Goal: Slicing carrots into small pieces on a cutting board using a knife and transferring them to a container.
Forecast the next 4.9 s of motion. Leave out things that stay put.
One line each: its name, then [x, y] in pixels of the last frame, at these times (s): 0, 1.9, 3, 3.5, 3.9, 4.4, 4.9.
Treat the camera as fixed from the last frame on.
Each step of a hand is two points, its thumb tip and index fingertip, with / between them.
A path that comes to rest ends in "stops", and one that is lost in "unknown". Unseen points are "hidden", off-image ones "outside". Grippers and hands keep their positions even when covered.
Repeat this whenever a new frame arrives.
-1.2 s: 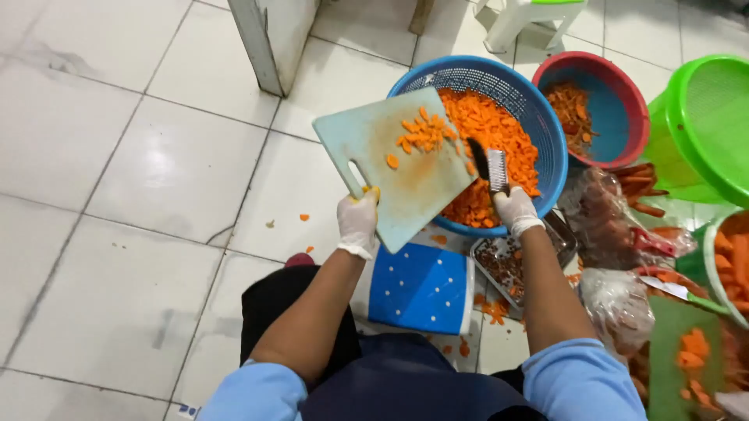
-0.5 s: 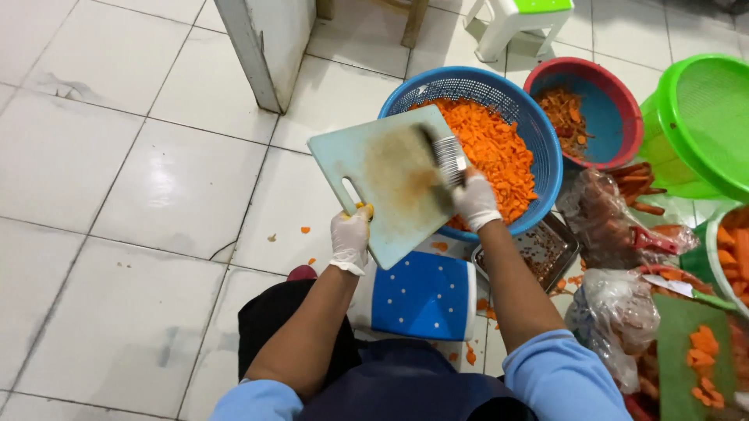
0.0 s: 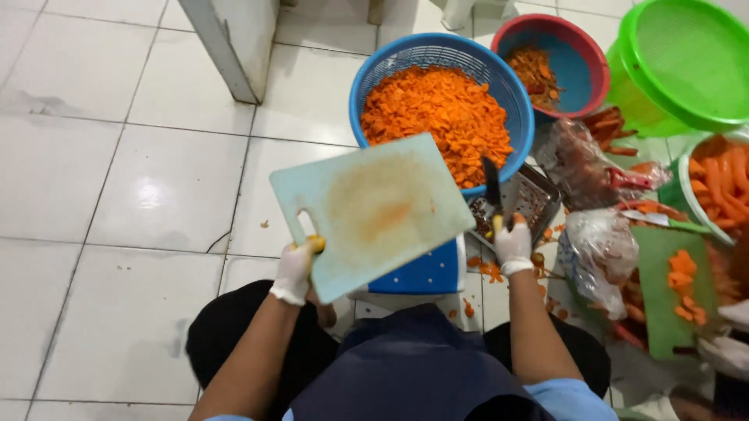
light blue cutting board: [372, 215] [386, 260] stops
knife with wooden handle: [494, 201] [413, 252] [413, 252] [413, 252] [413, 252] [413, 252] [417, 268]
wavy-bladed crinkle cutter: [508, 201] hidden [407, 265] [385, 249] [379, 247] [429, 234] [415, 244]
peeled carrot: hidden hidden [382, 288] [382, 285] [383, 286] [384, 277] [380, 256]
left hand: [324, 241]/[319, 239] [300, 203]/[316, 196] [397, 296]/[384, 275] [399, 292]/[388, 270] [396, 289]/[389, 271] [398, 281]/[385, 264] [392, 261]/[375, 248]
right hand: [500, 221]/[506, 219] outside [431, 290]/[444, 286] [419, 286]/[429, 284] [412, 288]/[420, 279] [447, 260]/[459, 253] [427, 294]/[438, 284]

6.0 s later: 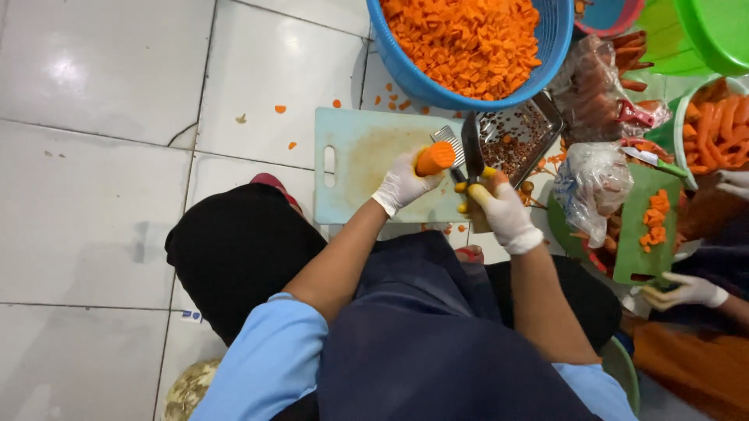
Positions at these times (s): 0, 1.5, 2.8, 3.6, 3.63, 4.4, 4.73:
knife with wooden handle: [474, 170] [466, 200] [466, 203] [461, 205] [460, 201] [473, 206] [466, 205]
peeled carrot: [429, 163] [434, 180] [433, 188] [443, 199] [443, 199] [433, 181] [435, 182]
left hand: [448, 178]/[439, 157] [448, 186]/[439, 171] [428, 181]/[422, 169] [436, 184]/[434, 176] [437, 184]/[434, 176] [438, 180]/[427, 176] [434, 175]/[423, 174]
right hand: [470, 190]/[472, 172] [461, 220]/[472, 214] [451, 219]/[461, 217] [454, 229]/[467, 205] [454, 229]/[467, 205] [461, 229]/[469, 225] [463, 227]/[471, 223]

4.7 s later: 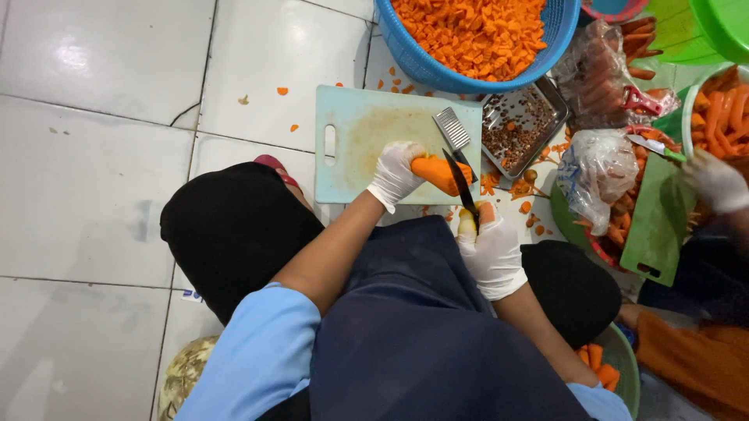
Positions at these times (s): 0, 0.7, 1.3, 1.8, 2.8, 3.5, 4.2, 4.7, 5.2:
knife with wooden handle: [466, 195] [459, 196] [454, 203] [453, 211] [458, 213] [430, 147] stops
wavy-bladed crinkle cutter: [452, 131] [452, 131] [452, 131] [452, 131] [452, 131] [452, 131] [464, 127] [415, 162] [407, 169]
peeled carrot: [435, 172] [442, 191] [443, 193] [451, 206] [462, 196] [388, 185] [384, 190] [389, 196] [388, 197]
left hand: [434, 165]/[423, 164] [447, 206]/[439, 196] [435, 168]/[428, 162] [443, 164]/[438, 166] [450, 190]/[446, 179] [387, 198]/[371, 177] [407, 195]/[397, 171] [409, 199]/[400, 175] [405, 183]/[399, 176]
right hand: [462, 217]/[470, 213] [450, 218]/[458, 213] [447, 225]/[454, 218] [441, 215]/[441, 203] [445, 210]/[447, 199] [451, 155]/[456, 148] [469, 154]/[479, 142] [428, 197]/[435, 192] [420, 199]/[429, 197]

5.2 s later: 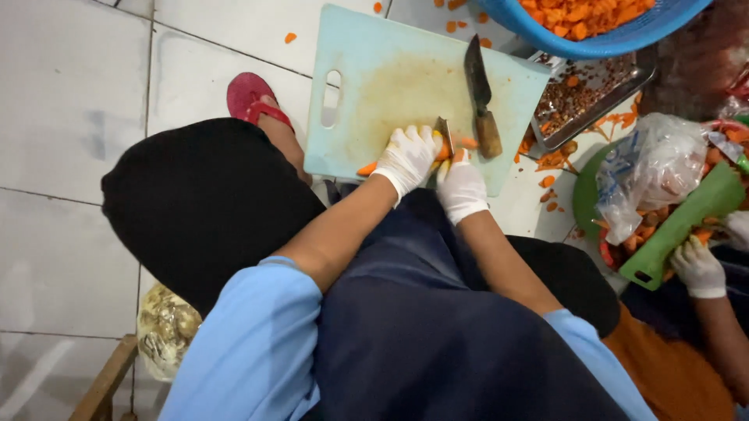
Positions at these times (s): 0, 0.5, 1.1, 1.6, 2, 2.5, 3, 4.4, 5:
wavy-bladed crinkle cutter: [446, 139] [456, 154] [457, 156] [452, 147] [448, 138] [464, 152] [451, 144] [464, 155] [457, 142]
left hand: [434, 141]/[430, 135] [434, 161]/[432, 134] [432, 141]/[432, 139] [436, 142]/[433, 134] [431, 134]/[430, 138] [433, 162]/[433, 135] [428, 141]/[431, 143] [429, 158]/[426, 149] [433, 154]/[428, 141]
right hand: [446, 162]/[457, 159] [457, 174]/[470, 167] [457, 176]/[470, 170] [456, 174]/[468, 169] [448, 159]/[466, 152] [466, 171]/[475, 164] [455, 161]/[470, 151] [463, 167]/[478, 161] [459, 162]/[475, 157]

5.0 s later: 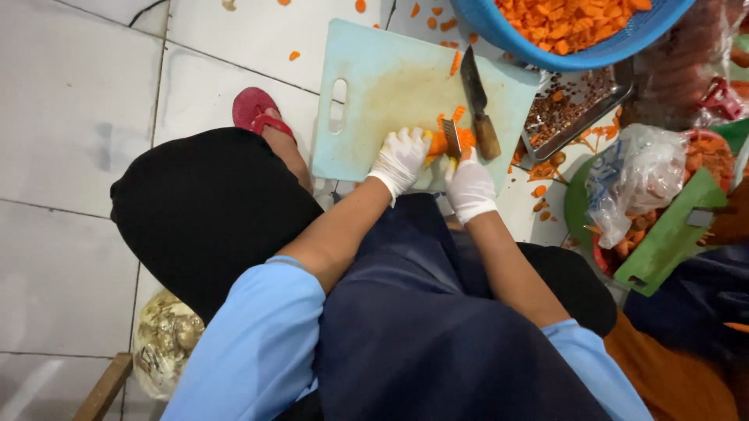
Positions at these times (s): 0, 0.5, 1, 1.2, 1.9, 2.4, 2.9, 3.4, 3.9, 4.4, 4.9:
wavy-bladed crinkle cutter: [452, 139] [456, 140] [447, 135] [460, 136] [456, 136] [443, 138] [450, 141] [452, 147] [453, 140] [442, 137] [469, 137]
left hand: [426, 153]/[423, 140] [425, 149]/[422, 139] [431, 140]/[427, 142] [429, 140]/[423, 142] [428, 142]/[424, 144] [430, 144]/[425, 145] [429, 141]/[426, 142] [430, 152]/[427, 143] [428, 142]/[422, 146] [431, 137]/[424, 147] [423, 147]/[417, 157]
right hand: [452, 161]/[467, 156] [454, 162]/[470, 154] [448, 155]/[463, 150] [459, 156]/[473, 150] [452, 156]/[476, 146] [443, 158]/[461, 148] [449, 163]/[470, 150] [451, 168]/[469, 159] [451, 158]/[468, 156] [442, 161]/[460, 149] [467, 161]/[481, 155]

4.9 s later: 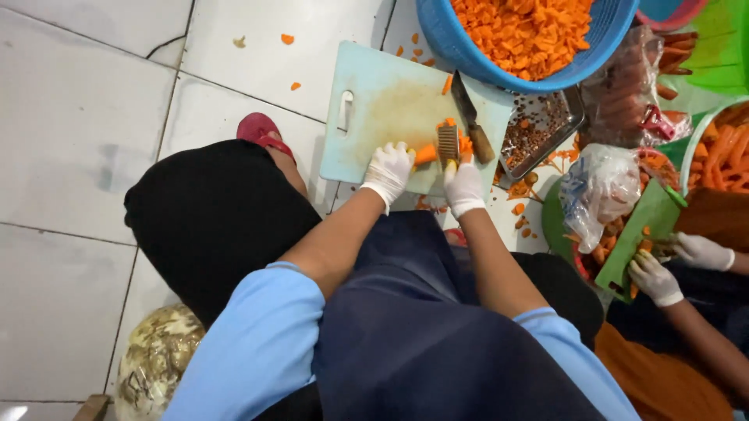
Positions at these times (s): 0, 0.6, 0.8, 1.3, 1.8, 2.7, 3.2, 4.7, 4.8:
wavy-bladed crinkle cutter: [448, 146] [435, 147] [430, 144] [450, 145] [434, 143] [438, 149] [438, 149] [434, 148] [433, 152]
right hand: [448, 166]/[459, 163] [437, 172]/[451, 160] [433, 167]/[449, 148] [448, 160]/[456, 172] [435, 165]/[452, 149] [439, 168]/[451, 165] [438, 169]/[450, 164] [434, 167]/[450, 160] [432, 171]/[446, 165]

